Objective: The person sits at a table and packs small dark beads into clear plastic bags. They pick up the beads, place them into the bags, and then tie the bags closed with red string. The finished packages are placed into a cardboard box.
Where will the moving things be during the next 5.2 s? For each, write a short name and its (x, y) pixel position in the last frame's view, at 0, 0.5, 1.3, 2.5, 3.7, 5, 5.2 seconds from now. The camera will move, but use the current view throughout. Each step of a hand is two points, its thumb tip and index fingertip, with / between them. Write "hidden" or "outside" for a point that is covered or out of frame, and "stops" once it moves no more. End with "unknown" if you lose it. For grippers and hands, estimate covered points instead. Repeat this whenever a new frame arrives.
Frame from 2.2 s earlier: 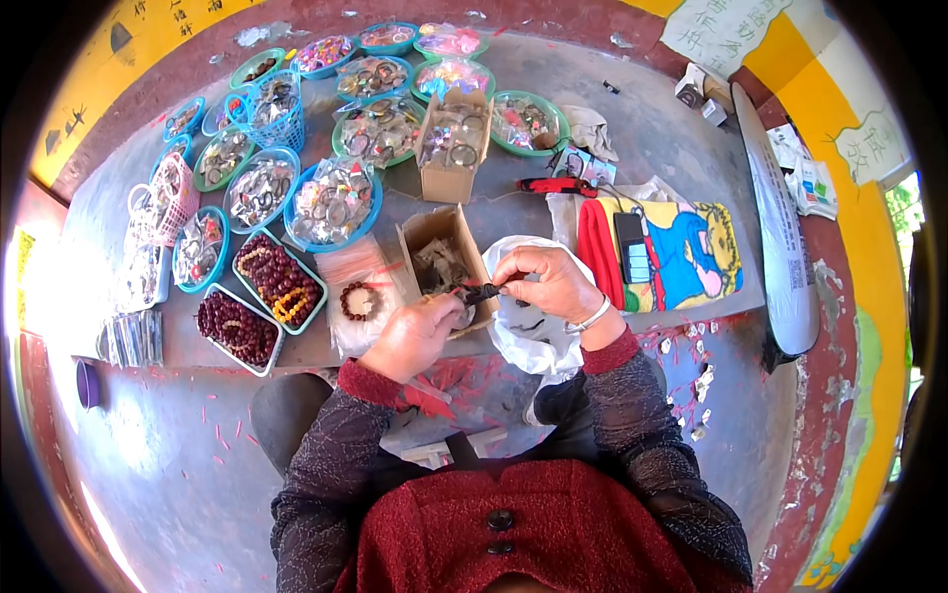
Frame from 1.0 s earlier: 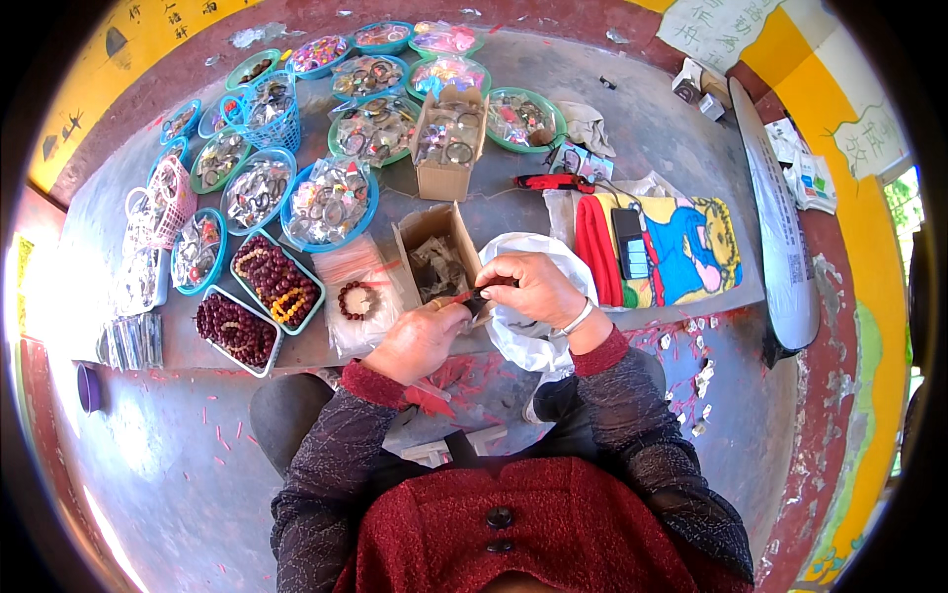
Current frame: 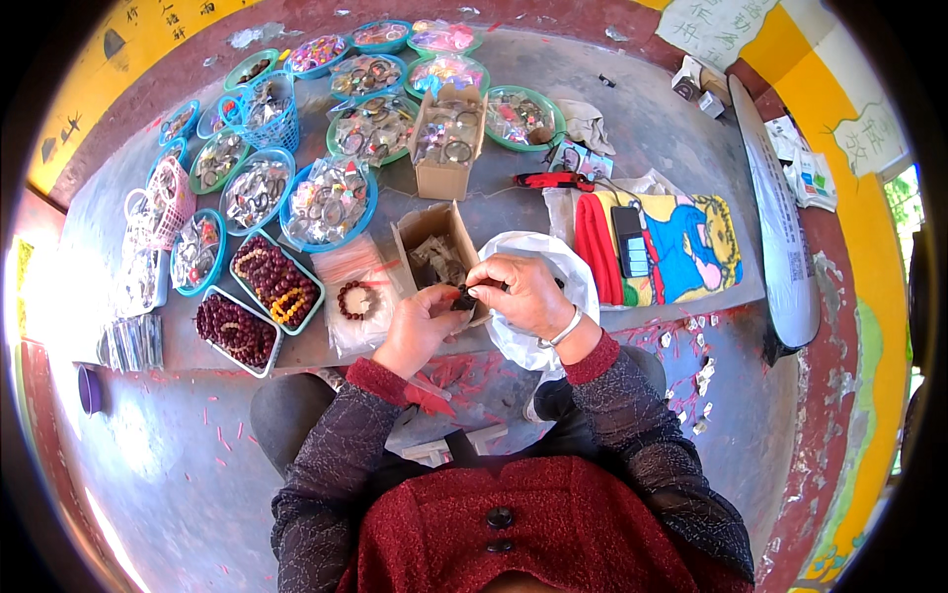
small clear plastic bag: (465, 311) (465, 313) (448, 295) (446, 293) hidden (438, 309) (455, 306)
dark beaded cord bundle: (465, 299) (460, 298) (450, 301) (445, 302) hidden (438, 319) (456, 316)
red adhesive backing strip: hidden hidden (437, 272) (444, 261) (458, 281) (643, 251) hidden
left hand: (465, 317)/(462, 293) (463, 306)/(465, 286) (434, 280)/(443, 270) (421, 276)/(436, 267) (453, 307)/(459, 282) (414, 281)/(433, 275) (415, 280)/(434, 274)
right hand: (477, 292)/(476, 282) (470, 290)/(469, 281) (463, 291)/(463, 272) (470, 267)/(467, 274) (467, 300)/(463, 289) (651, 276)/(646, 272) (714, 348)/(717, 344)

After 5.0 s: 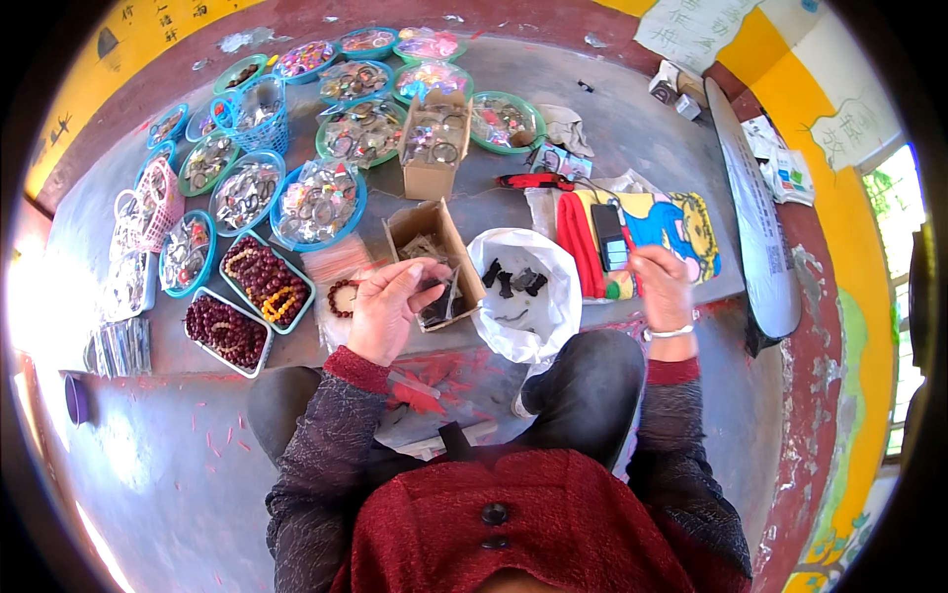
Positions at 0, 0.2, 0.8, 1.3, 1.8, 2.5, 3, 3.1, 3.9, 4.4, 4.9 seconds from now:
small clear plastic bag: (437, 295) (453, 292) (438, 287) (447, 290) (454, 304) (510, 341) (490, 332) (488, 329) (468, 309) (464, 310) (468, 302)
dark beaded cord bundle: (437, 304) (454, 301) (441, 296) (449, 296) (456, 311) (514, 347) (494, 340) (492, 337) (472, 317) (470, 318) (467, 307)
left hand: (414, 268)/(432, 263) (415, 267)/(433, 262) (402, 261)/(421, 257) (421, 273)/(435, 265) (431, 279)/(440, 271) (474, 325)/(487, 315) (456, 311)/(469, 300) (454, 308)/(468, 298) (442, 298)/(451, 292) (440, 293)/(455, 289) (460, 304)/(463, 299)
right hand: (637, 264)/(632, 261) (700, 339)/(702, 335) (497, 255)/(490, 243) (458, 275)/(457, 271) (458, 278)/(454, 275) (512, 319)/(503, 317) (504, 304)/(486, 304) (502, 303)/(484, 302) (485, 275)/(472, 272) (474, 288)/(474, 289) (472, 311)/(479, 296)

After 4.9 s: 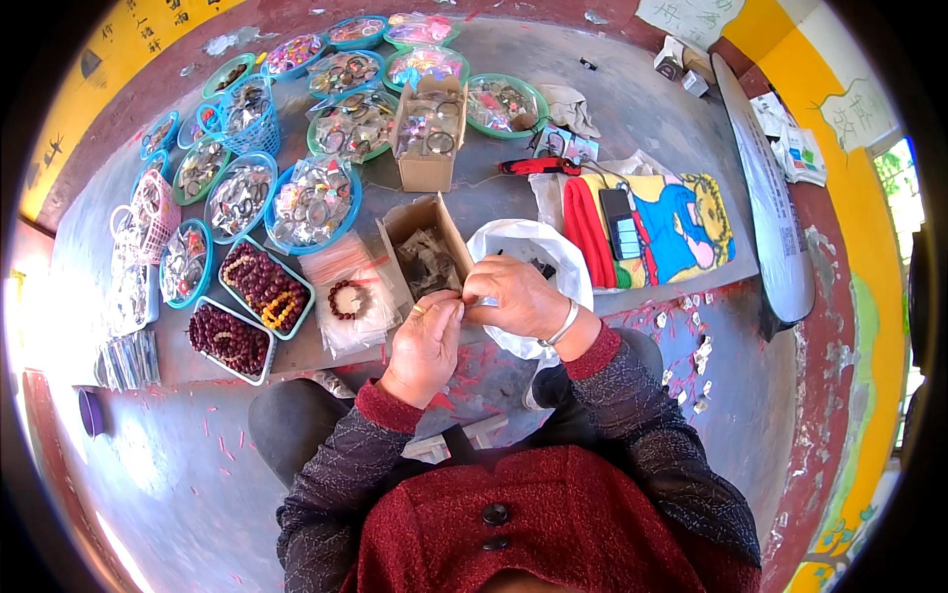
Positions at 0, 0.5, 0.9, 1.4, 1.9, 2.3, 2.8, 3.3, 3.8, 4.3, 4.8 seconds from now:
small clear plastic bag: (464, 308) (460, 303) (404, 271) hidden hidden hidden hidden hidden hidden hidden hidden
dark beaded cord bundle: (462, 315) (458, 303) (410, 278) hidden hidden hidden hidden hidden hidden hidden hidden
small clear plastic bag: hidden hidden hidden hidden hidden hidden hidden hidden hidden (351, 309) (363, 243)
left hand: (455, 311)/(458, 305) (438, 289)/(447, 286) (374, 257)/(385, 247) (331, 254)/(329, 242) (360, 310)/(345, 309) (367, 319)/(352, 316) (319, 303)/(317, 296) (386, 290)/(371, 297) (378, 290)/(378, 293) (339, 313)/(348, 316) (357, 266)/(361, 259)
right hand: (468, 318)/(474, 301) (483, 289)/(494, 282) (504, 246)/(511, 248) (496, 261)/(503, 261) (487, 274)/(498, 274) (476, 285)/(486, 284) (479, 285)/(489, 284) (472, 294)/(482, 293) (465, 302)/(476, 300) (468, 302)/(478, 299) (566, 208)/(563, 215)

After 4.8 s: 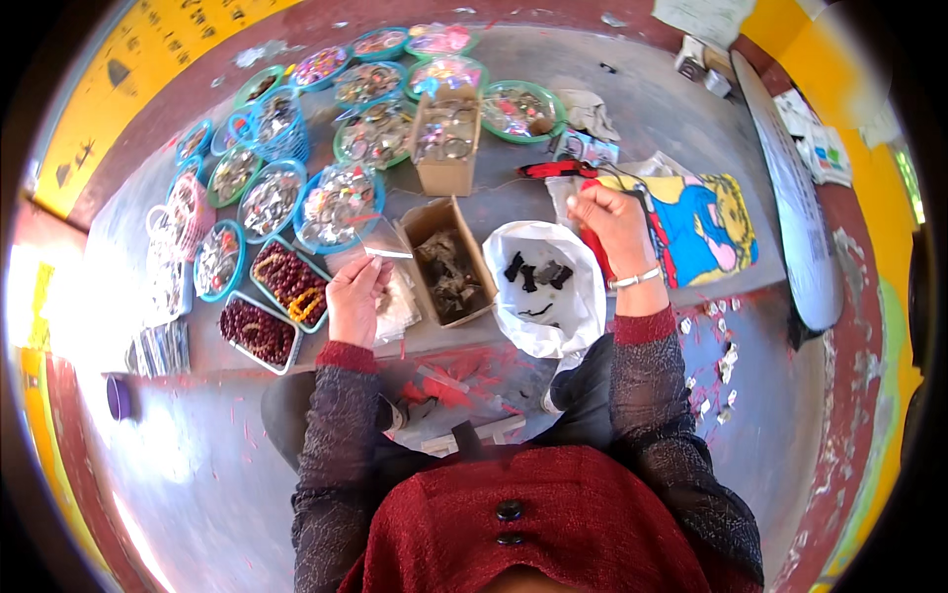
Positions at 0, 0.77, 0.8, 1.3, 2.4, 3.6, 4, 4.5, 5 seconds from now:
small clear plastic bag: (381, 240) (456, 286) (455, 283) (450, 275) (462, 276) (455, 285) (443, 276) stops
left hand: (375, 262)/(379, 256) (430, 276)/(436, 276) (423, 270)/(431, 269) (424, 263)/(434, 257) (448, 276)/(454, 272) (434, 277)/(448, 268) (408, 269)/(419, 259) stops
right hand: (569, 206)/(568, 213) (483, 290)/(481, 289) (482, 285)/(479, 284) (472, 275)/(466, 275) (482, 284)/(480, 281) (493, 261)/(489, 255) (527, 259)/(529, 259) (523, 307)/(525, 307) (534, 296)/(536, 298)

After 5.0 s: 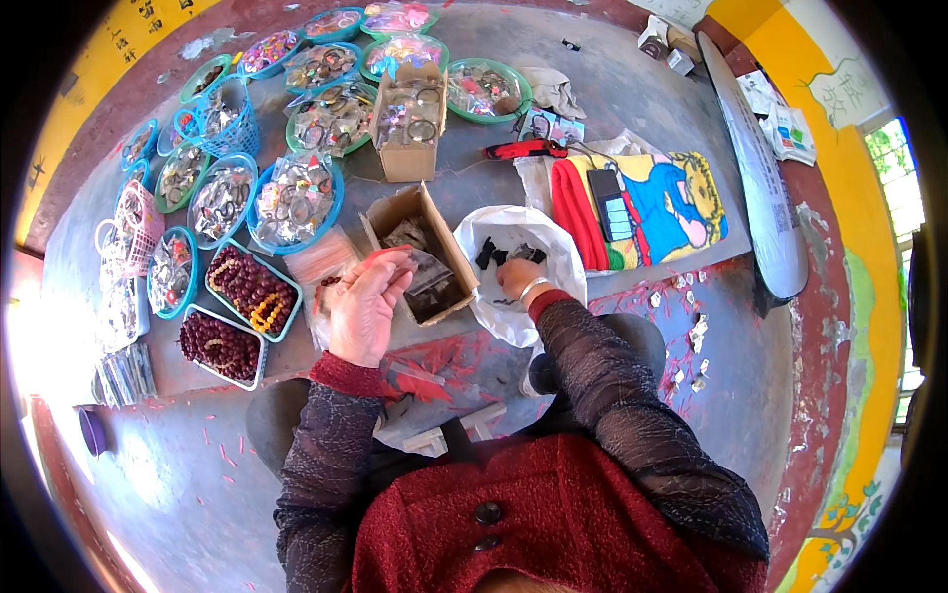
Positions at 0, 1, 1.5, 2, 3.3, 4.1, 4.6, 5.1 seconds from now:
small clear plastic bag: (422, 271) (424, 268) (441, 286) (438, 283) (433, 273) (406, 272) (409, 271) (427, 286)
small dark bead piece: hidden hidden (447, 269) (445, 263) (434, 288) (415, 294) (416, 291) hidden
dark beaded cord bundle: (486, 254) (486, 254) hidden hidden hidden hidden (497, 231) (434, 262)
left hand: (383, 266)/(395, 256) (385, 264)/(399, 255) (431, 280)/(441, 273) (429, 280)/(440, 271) (420, 267)/(436, 256) (382, 264)/(397, 256) (392, 266)/(406, 258) (418, 276)/(432, 270)
right hand: (504, 281)/(506, 283) (513, 287)/(515, 285) (452, 284)/(449, 269) (452, 277)/(451, 263) (469, 254)/(447, 252) (486, 261)/(482, 259) (504, 240)/(508, 229) (449, 256)/(447, 237)

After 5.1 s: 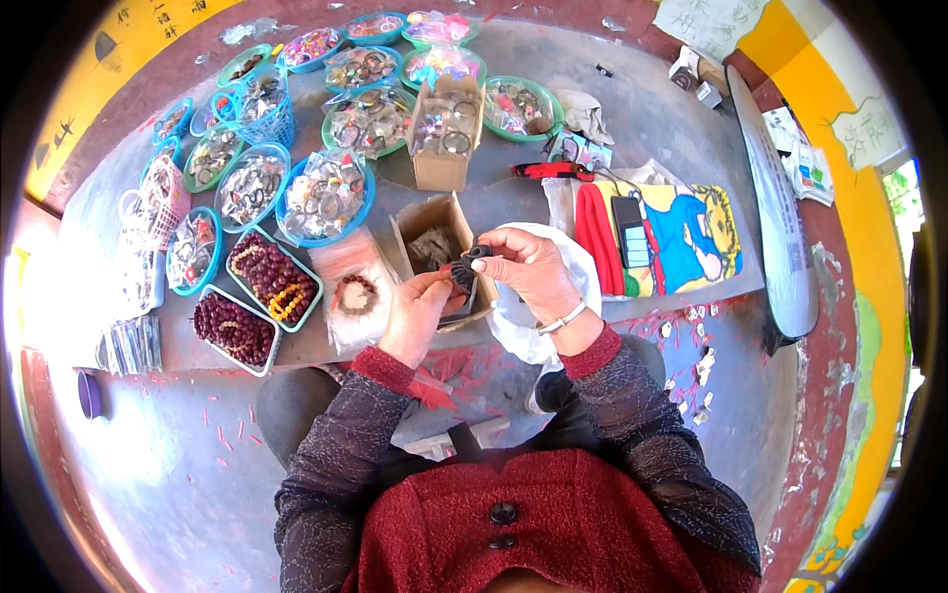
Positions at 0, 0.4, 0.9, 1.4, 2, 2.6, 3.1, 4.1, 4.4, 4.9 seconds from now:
small clear plastic bag: (452, 292) (456, 295) (467, 294) (469, 296) (467, 298) (466, 305) (463, 293) (438, 268) (439, 268) (442, 276)
dark beaded cord bundle: (467, 267) (464, 272) (473, 280) (472, 283) (469, 291) (466, 306) (464, 298) (442, 272) (448, 274) (448, 277)
left hand: (444, 282)/(458, 277) (447, 286)/(462, 275) (473, 298)/(476, 270) (468, 289)/(470, 269) (449, 276)/(466, 267) (456, 278)/(473, 271) (439, 269)/(459, 262) (411, 259)/(419, 248) (415, 265)/(422, 260) (426, 270)/(438, 260)
right hand: (479, 264)/(478, 246) (472, 275)/(474, 250) (475, 273)/(482, 257) (476, 276)/(479, 260) (479, 285)/(480, 271) (469, 298)/(469, 283) (476, 271)/(473, 254) (465, 273)/(464, 273) (470, 266)/(476, 261) (467, 280)/(472, 273)

